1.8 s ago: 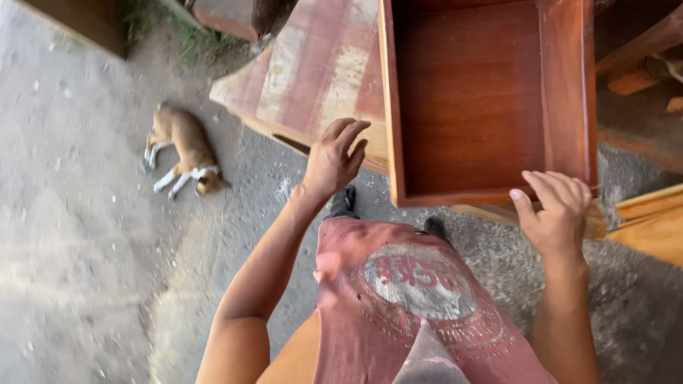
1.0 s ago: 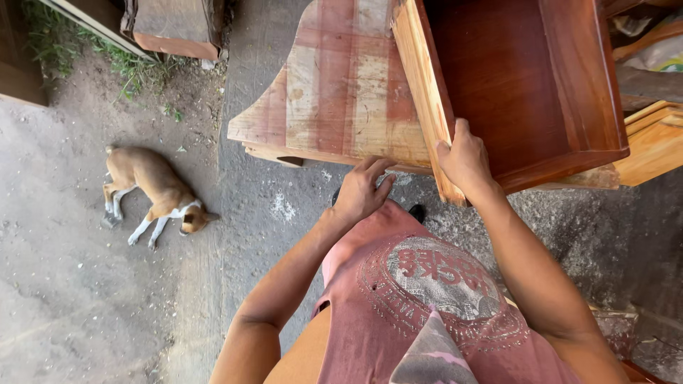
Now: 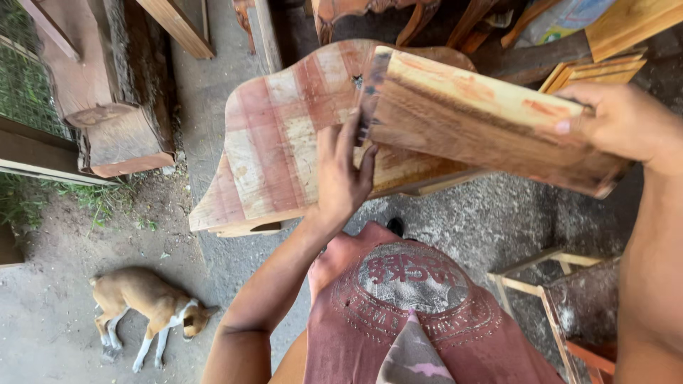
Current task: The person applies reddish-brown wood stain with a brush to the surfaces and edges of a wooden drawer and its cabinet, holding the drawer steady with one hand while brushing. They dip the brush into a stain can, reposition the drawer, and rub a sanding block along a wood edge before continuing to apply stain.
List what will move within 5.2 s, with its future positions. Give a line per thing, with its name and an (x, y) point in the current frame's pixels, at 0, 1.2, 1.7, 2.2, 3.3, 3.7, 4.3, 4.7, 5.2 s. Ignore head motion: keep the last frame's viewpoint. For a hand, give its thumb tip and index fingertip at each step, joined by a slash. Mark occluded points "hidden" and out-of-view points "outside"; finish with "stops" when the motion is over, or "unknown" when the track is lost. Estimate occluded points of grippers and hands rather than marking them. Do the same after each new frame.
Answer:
wooden drawer: (491, 123) outside outside outside (539, 1) stops
dark worn sandpaper piece: hidden outside outside hidden (447, 62) (458, 92) (491, 121) (498, 106) (506, 112)
greenish folded sandpaper piece: hidden hidden outside hidden (485, 40) (523, 105) (504, 124) (520, 103) (524, 86)
left hand: (372, 149)/(355, 109) outside outside outside (430, 63)/(429, 64) (447, 98)/(442, 93) (492, 130)/(469, 111) (479, 110)/(468, 99) (474, 108)/(471, 102)
right hand: (556, 126)/(551, 104) (506, 7)/outside (512, 5)/outside (512, 8)/outside (519, 29)/outside (526, 92)/(519, 89) (501, 119)/(494, 115) (501, 113)/(506, 115) (526, 99)/(531, 75)

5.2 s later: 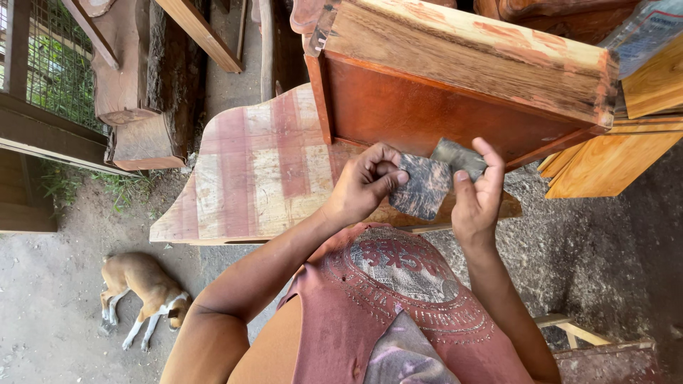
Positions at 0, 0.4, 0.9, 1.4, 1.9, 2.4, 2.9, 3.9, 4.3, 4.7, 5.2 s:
wooden drawer: (457, 85) (457, 85) (457, 85) (468, 98) (454, 127) (457, 115) (451, 99) (431, 124) stops
dark worn sandpaper piece: (420, 187) (425, 175) (448, 173) (527, 169) (503, 144) (513, 103) (497, 69) (444, 222) (597, 294) (667, 263) outside
greenish folded sandpaper piece: (460, 159) (452, 180) (472, 172) (524, 158) (541, 135) (544, 96) (532, 61) (446, 227) (584, 289) (649, 261) hidden
left hand: (404, 175)/(402, 168) (408, 167)/(398, 163) (366, 93)/(337, 53) (321, 112)/(311, 58) (322, 148)/(304, 94) (329, 160)/(301, 110) (331, 151)/(302, 95) (398, 226)/(413, 202) (546, 286)/(582, 278) (609, 259)/(651, 256) outside
right hand: (461, 172)/(469, 148) (459, 179)/(444, 161) (457, 184)/(457, 166) (519, 176)/(534, 145) (499, 144)/(525, 123) (510, 107)/(533, 85) (495, 73)/(515, 53) (440, 231)/(448, 225) (566, 290)/(578, 287) (635, 263)/(649, 261) (680, 193)/outside

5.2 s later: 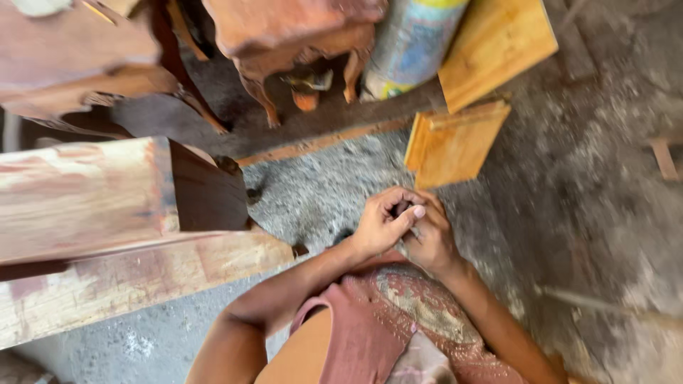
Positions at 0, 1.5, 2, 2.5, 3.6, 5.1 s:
small can of wood stain: outside outside outside outside outside (182, 289)
knife with dark handle: hidden outside outside outside outside (227, 151)
left hand: (418, 208)/(417, 203) outside outside outside outside (228, 276)/(136, 307)
right hand: (398, 224)/(400, 207) outside outside outside outside (246, 142)/(232, 136)

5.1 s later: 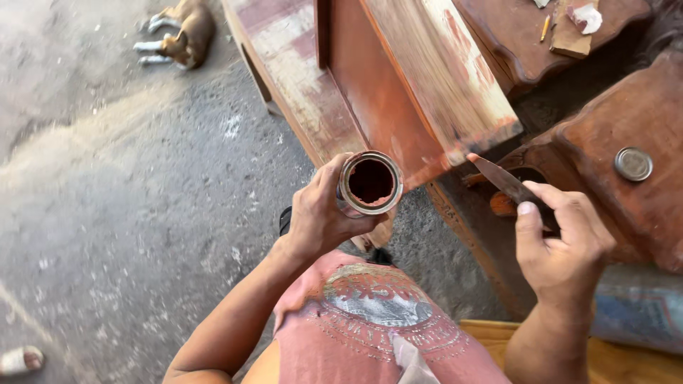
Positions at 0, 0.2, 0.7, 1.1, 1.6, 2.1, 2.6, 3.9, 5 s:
small can of wood stain: (369, 183) (331, 143) (269, 38) outside outside outside outside outside outside
knife with dark handle: (512, 189) (471, 186) (455, 160) (390, 42) outside outside outside outside outside
left hand: (382, 215)/(350, 154) (342, 182)/(327, 117) (292, 83)/(271, 17) (271, 3)/outside (282, 8)/outside (282, 13)/outside (278, 16)/outside (275, 13)/outside (273, 19)/outside
right hand: (528, 204)/(532, 191) (489, 203)/(492, 194) (457, 187)/(461, 172) (395, 63)/(395, 44) outside outside outside outside outside

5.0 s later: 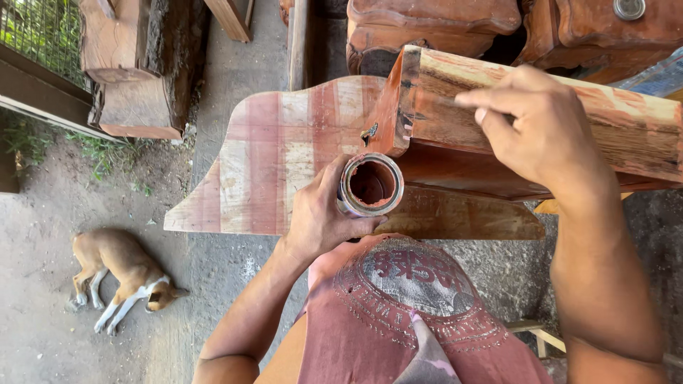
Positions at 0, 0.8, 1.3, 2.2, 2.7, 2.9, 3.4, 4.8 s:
small can of wood stain: (370, 186) (378, 193) (447, 231) outside outside outside stops
round metal can lid: (629, 7) (629, 7) (629, 7) (629, 7) (629, 7) (629, 7) outside hidden
knife with dark handle: (450, 101) (442, 95) (485, 241) outside outside outside outside outside
left hand: (382, 220)/(353, 154) (388, 228)/(366, 166) (441, 260)/(438, 200) outside outside (635, 26)/outside (673, 2)/outside outside
right hand: (475, 111)/(460, 100) (472, 100)/(456, 86) (507, 259)/(490, 243) outside outside outside outside outside

